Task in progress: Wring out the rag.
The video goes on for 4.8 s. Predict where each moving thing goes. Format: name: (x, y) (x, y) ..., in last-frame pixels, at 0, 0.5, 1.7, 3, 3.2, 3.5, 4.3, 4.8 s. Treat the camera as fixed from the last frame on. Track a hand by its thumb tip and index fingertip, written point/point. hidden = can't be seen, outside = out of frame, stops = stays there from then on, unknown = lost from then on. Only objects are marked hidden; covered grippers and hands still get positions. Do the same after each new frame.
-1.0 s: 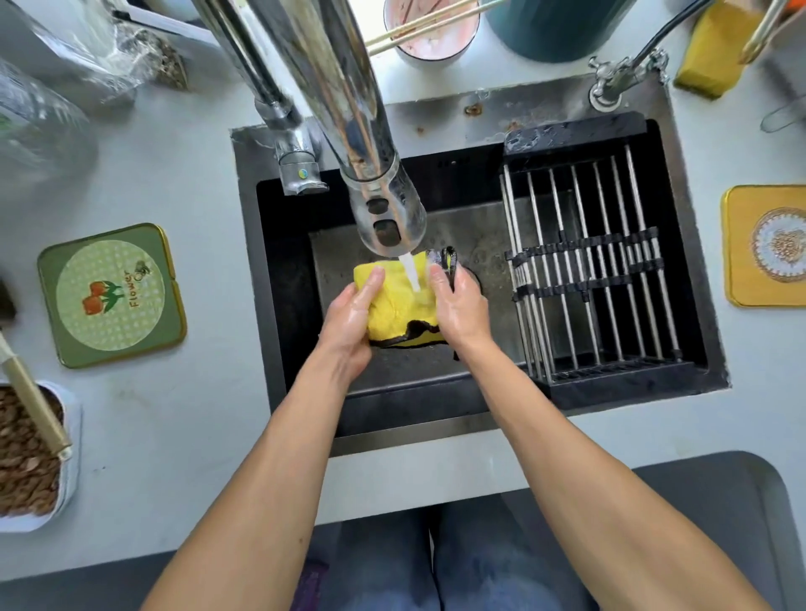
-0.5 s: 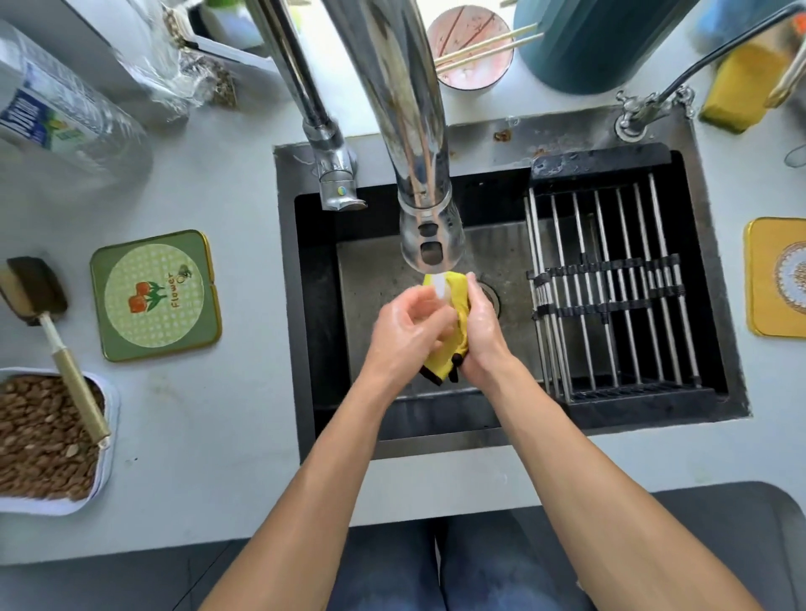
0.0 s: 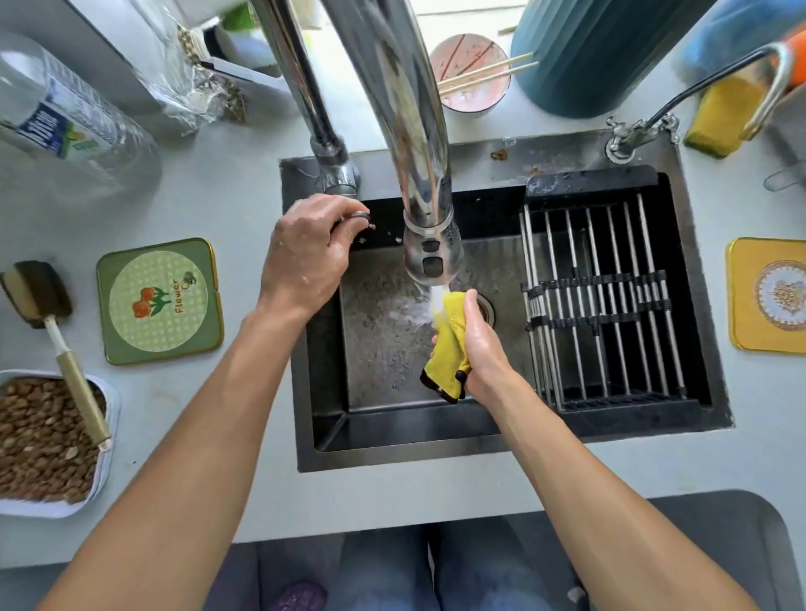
yellow rag with black trim: (447, 345) (449, 344) (419, 367) (440, 347) (441, 358) (447, 353) (434, 347) (434, 351)
left hand: (359, 214)/(360, 205) (415, 282)/(392, 272) (452, 382)/(434, 393) (466, 366)/(449, 379) (485, 379)/(450, 397) (481, 394)/(450, 389) (417, 348)/(413, 346) (463, 377)/(433, 382)
right hand: (469, 290)/(430, 322) (475, 288)/(431, 318) (454, 340)/(404, 329) (450, 361)/(428, 311) (427, 332)/(430, 329) (431, 337)/(455, 328) (441, 364)/(450, 363) (468, 354)/(447, 319)

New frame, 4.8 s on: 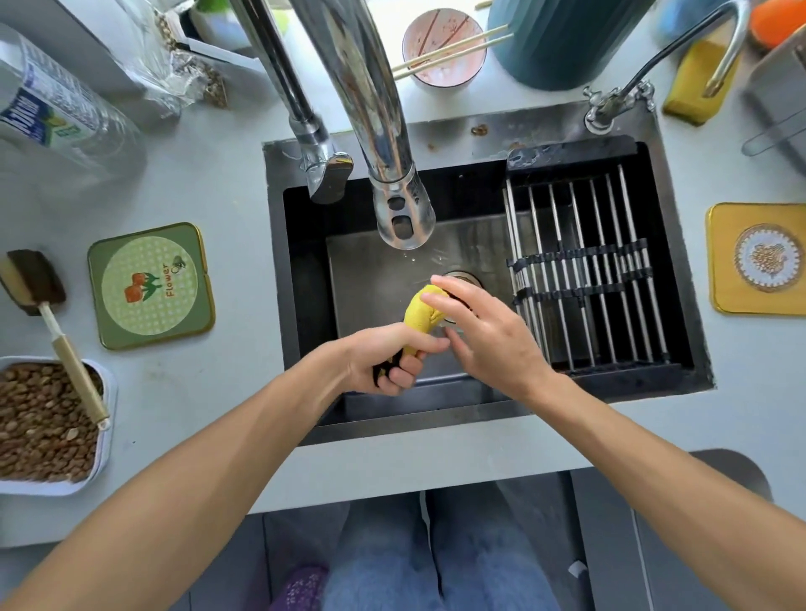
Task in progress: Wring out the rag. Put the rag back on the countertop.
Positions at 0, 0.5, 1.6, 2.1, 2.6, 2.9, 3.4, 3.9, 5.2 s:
yellow rag with black trim: (418, 322) (430, 340) (428, 321) (444, 316) (449, 365) (437, 381) (516, 430) (646, 486) (692, 412)
left hand: (448, 347)/(418, 353) (467, 376)/(440, 371) (410, 324)/(406, 321) (446, 338)/(425, 319) (438, 368)/(437, 345) (401, 367)/(414, 356) (496, 386)/(500, 395) (631, 426)/(618, 455) (660, 425)/(672, 372)
right hand: (453, 325)/(430, 291) (417, 315)/(427, 311) (435, 341)/(448, 343) (450, 331)/(472, 298) (471, 334)/(452, 329) (481, 339)/(462, 339) (575, 407)/(544, 412) (723, 481)/(699, 457) (707, 440)/(736, 388)

